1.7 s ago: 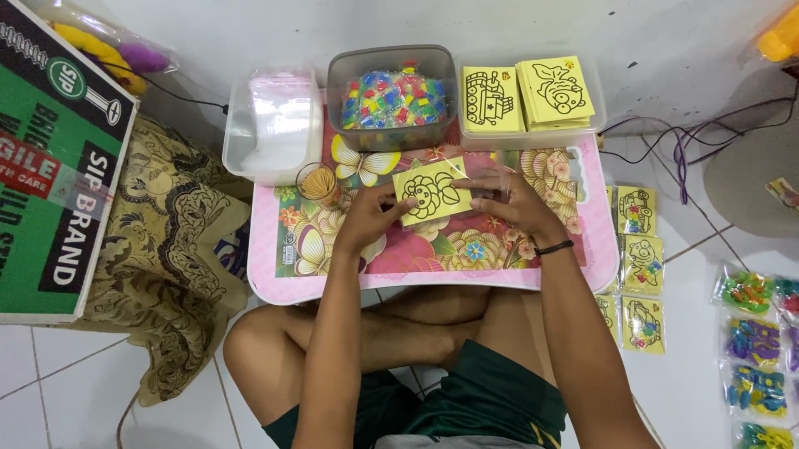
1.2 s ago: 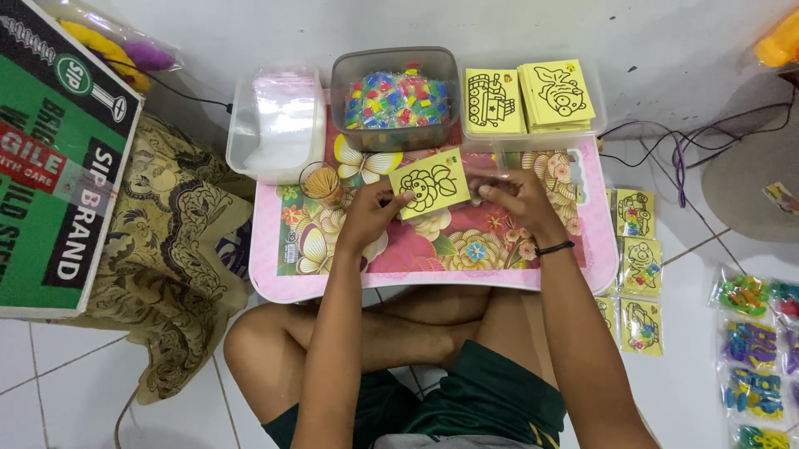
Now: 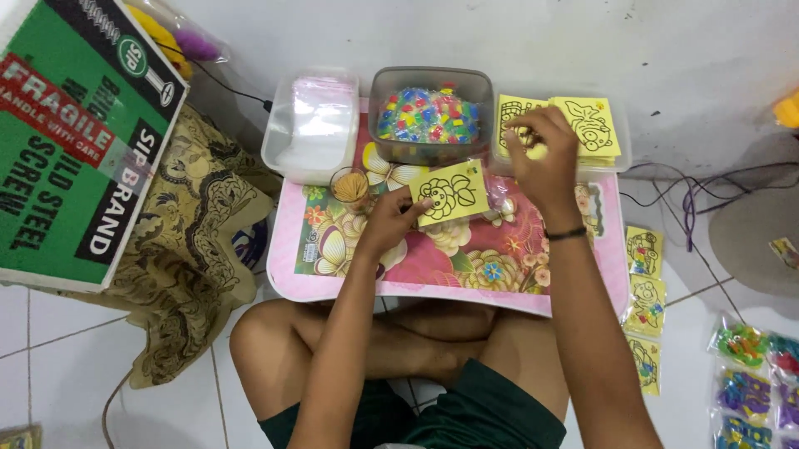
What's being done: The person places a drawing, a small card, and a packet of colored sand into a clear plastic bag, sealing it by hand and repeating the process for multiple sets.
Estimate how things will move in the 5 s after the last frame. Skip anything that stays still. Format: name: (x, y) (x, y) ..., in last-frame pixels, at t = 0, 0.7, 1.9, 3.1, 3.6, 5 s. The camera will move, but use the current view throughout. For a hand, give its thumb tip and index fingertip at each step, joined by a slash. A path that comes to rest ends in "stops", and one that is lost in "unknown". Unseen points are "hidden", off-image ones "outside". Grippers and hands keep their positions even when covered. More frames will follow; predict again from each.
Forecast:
clear plastic bag with yellow flower drawing card: (449, 193) (452, 195) (456, 203) (461, 214) (460, 225) (457, 222)
packet of colored sand: hidden hidden (499, 196) (457, 215) (455, 215) (451, 212)
left hand: (431, 202)/(428, 209) (429, 206)/(429, 209) (434, 209)/(432, 214) (438, 218)/(438, 222) (447, 226)/(425, 234) (430, 215)/(436, 213)
right hand: (505, 133)/(506, 126) (425, 127)/(418, 122) (514, 191)/(512, 183) (469, 207)/(476, 200) (459, 207)/(468, 211) (464, 206)/(465, 202)

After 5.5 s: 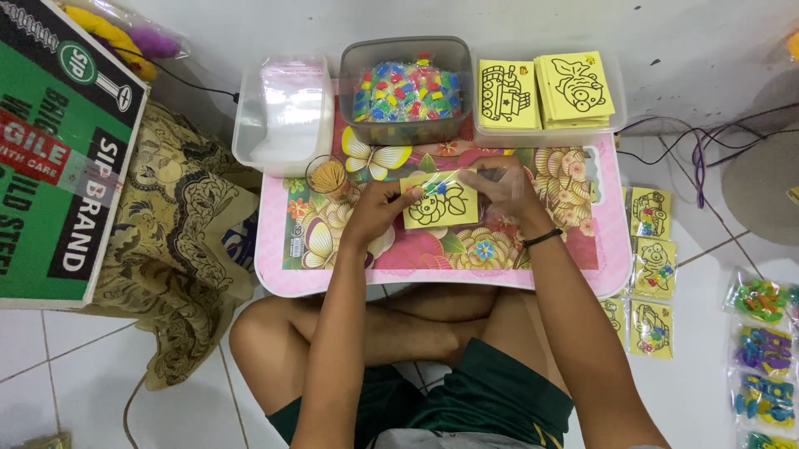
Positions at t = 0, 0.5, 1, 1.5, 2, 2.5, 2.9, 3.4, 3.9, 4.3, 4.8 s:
clear plastic bag with yellow flower drawing card: (439, 200) (441, 196) (440, 196) (438, 191) (430, 183) (448, 170) (446, 173) (438, 169) (424, 180) stops
packet of colored sand: (429, 191) (428, 187) (427, 186) (424, 182) (415, 176) hidden hidden hidden (411, 173) stops
wooden toothpick: hidden hidden hidden hidden hidden hidden hidden hidden (400, 127) (512, 145) (478, 157)
left hand: (414, 196)/(419, 194) (413, 191)/(412, 208) (416, 188)/(401, 214) (414, 188)/(401, 212) (408, 184)/(395, 205) (400, 200)/(402, 193) (398, 201)/(406, 177) (393, 185)/(401, 193) (402, 184)/(401, 203) (400, 176)/(402, 198) (400, 177)/(400, 198)
right hand: (460, 176)/(464, 185) (471, 166)/(472, 177) (484, 164)/(482, 171) (520, 141)/(507, 170) (466, 135)/(472, 152) (361, 170)/(335, 164) (369, 168)/(357, 174) (348, 159)/(356, 172) (421, 114)/(413, 115) (530, 141)/(527, 137) (492, 159)/(491, 151)

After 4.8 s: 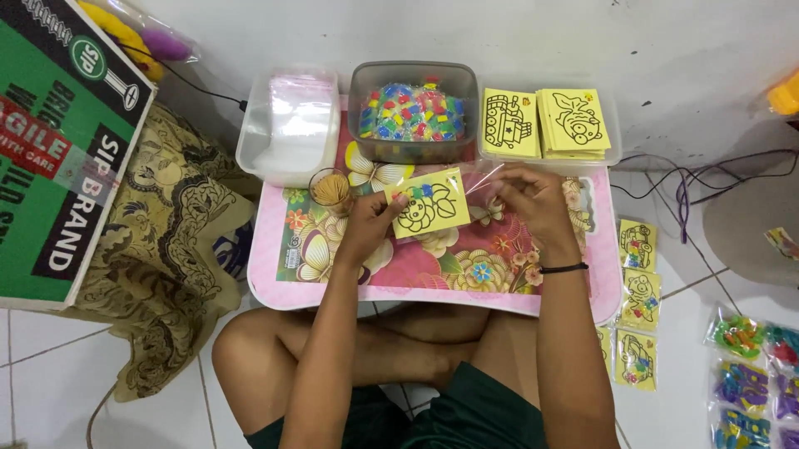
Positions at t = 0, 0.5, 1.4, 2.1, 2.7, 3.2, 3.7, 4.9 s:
clear plastic bag with yellow flower drawing card: (429, 203) (427, 204) (427, 205) (425, 184) (445, 207) (442, 209) (442, 213) (441, 224)
packet of colored sand: (416, 193) (413, 194) (413, 194) (410, 178) (438, 217) (433, 218) (433, 223) (432, 234)
wooden toothpick: (482, 182) (464, 193) hidden hidden hidden hidden hidden hidden
left hand: (405, 197)/(403, 218) (403, 195)/(397, 219) (406, 193)/(403, 213) (403, 189)/(398, 217) (417, 207)/(421, 199) (414, 206)/(417, 204) (414, 208)/(418, 205) (419, 214)/(420, 186)
right hand: (495, 185)/(494, 176) (469, 204)/(470, 187) (443, 209)/(445, 195) (465, 191)/(492, 147) (477, 182)/(502, 143) (467, 191)/(484, 154) (459, 197)/(458, 159) (471, 185)/(468, 177)

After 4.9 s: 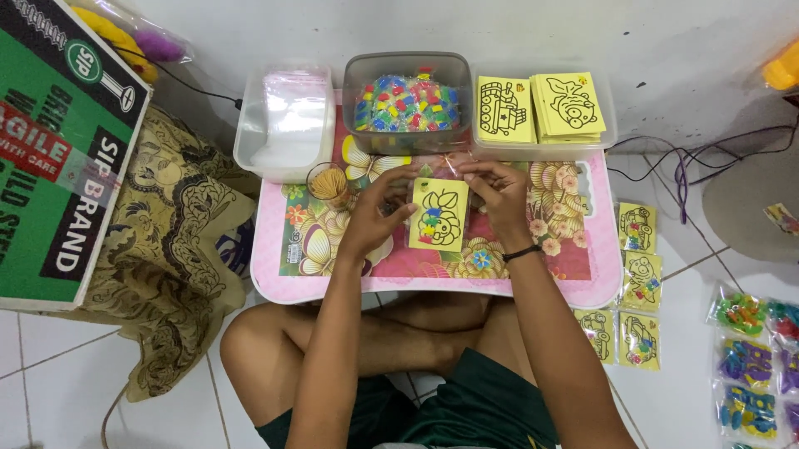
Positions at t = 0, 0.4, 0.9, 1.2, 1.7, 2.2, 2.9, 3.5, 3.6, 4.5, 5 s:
clear plastic bag with yellow flower drawing card: (438, 213) (434, 210) (435, 206) (437, 208) (434, 209) (435, 208) (435, 210) (438, 204) (436, 203) (473, 192) (652, 237)
packet of colored sand: (429, 223) (426, 222) (426, 216) (429, 219) (426, 221) (428, 221) (426, 222) (431, 216) (427, 213) (464, 204) (635, 248)
left hand: (415, 204)/(416, 176) (412, 203)/(409, 163) (410, 195)/(404, 163) (405, 185)/(407, 175) (403, 186)/(402, 168) (406, 186)/(407, 174) (408, 186)/(410, 177) (410, 191)/(404, 165) (408, 189)/(401, 163) (401, 184)/(405, 170) (408, 182)/(415, 178)
right hand: (467, 173)/(463, 166) (454, 181)/(458, 158) (452, 178)/(454, 158) (456, 177)/(458, 175) (472, 165)/(470, 148) (451, 183)/(446, 165) (449, 185)/(459, 185) (452, 173)/(469, 165) (451, 181)/(468, 156) (486, 174)/(487, 165) (672, 241)/(681, 215)

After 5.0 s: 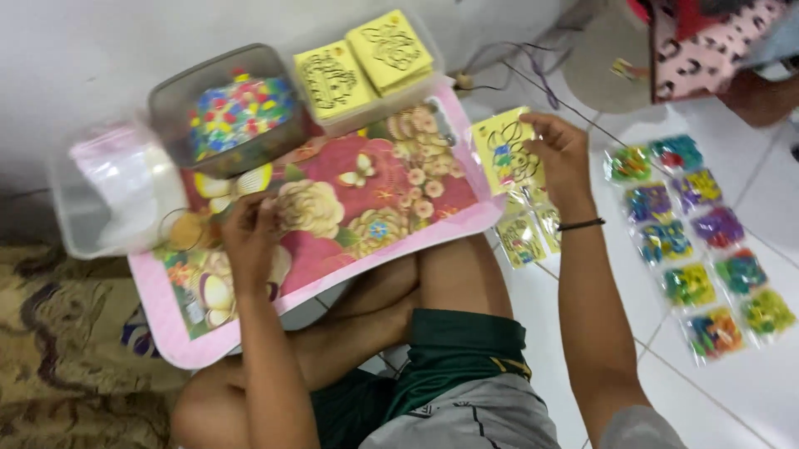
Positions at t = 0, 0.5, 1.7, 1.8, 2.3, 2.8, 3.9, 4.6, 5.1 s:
clear plastic bag with yellow flower drawing card: (508, 150) (577, 197) (555, 222) (553, 221) (557, 229) stops
packet of colored sand: (503, 165) (563, 209) hidden hidden hidden hidden hidden hidden hidden
empty clear plastic bag: hidden hidden hidden hidden hidden hidden hidden (108, 192) (178, 148)
left hand: (270, 202)/(276, 195) (268, 205)/(274, 200) (269, 206)/(275, 201) (269, 206)/(275, 201) (270, 205)/(277, 199) (274, 201)/(280, 195) (259, 216)/(268, 213) (263, 221)/(272, 231) (269, 216)/(269, 199)
right hand: (528, 145)/(524, 118) (590, 194)/(588, 171) (546, 227)/(549, 215) (545, 226)/(551, 215) (559, 213)/(562, 201) (505, 146)/(509, 126) (131, 210)/(127, 202) (130, 224)/(127, 219) (223, 129)/(226, 116)

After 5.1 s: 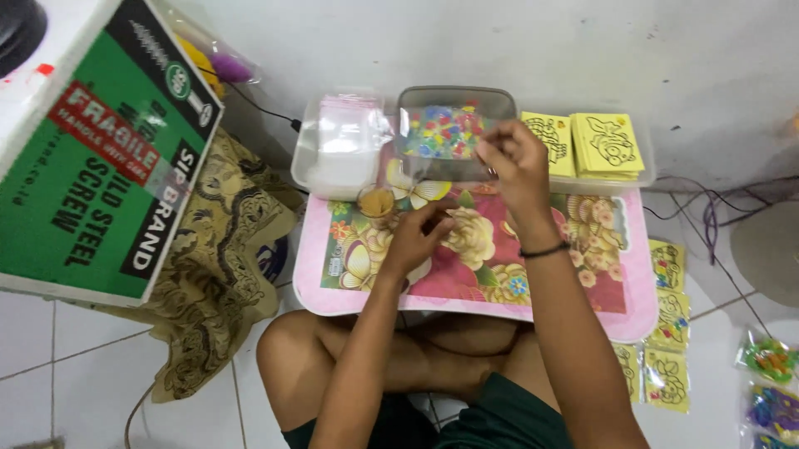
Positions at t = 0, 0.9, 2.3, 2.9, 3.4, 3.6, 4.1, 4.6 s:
empty clear plastic bag: (437, 140) (458, 237) (468, 227) (465, 225) (471, 220) (471, 224) (467, 221) (466, 219)
left hand: (453, 222)/(456, 209) (451, 236)/(447, 249) (456, 229)/(452, 236) (457, 225)/(452, 242) (459, 228)/(456, 240) (458, 230)/(452, 237) stops
right hand: (481, 144)/(487, 135) (472, 233)/(467, 224) (494, 217)/(503, 196) (471, 227)/(472, 212) (481, 221)/(480, 223) (494, 208)/(484, 208) (543, 163)/(564, 164) (545, 159)/(571, 146)

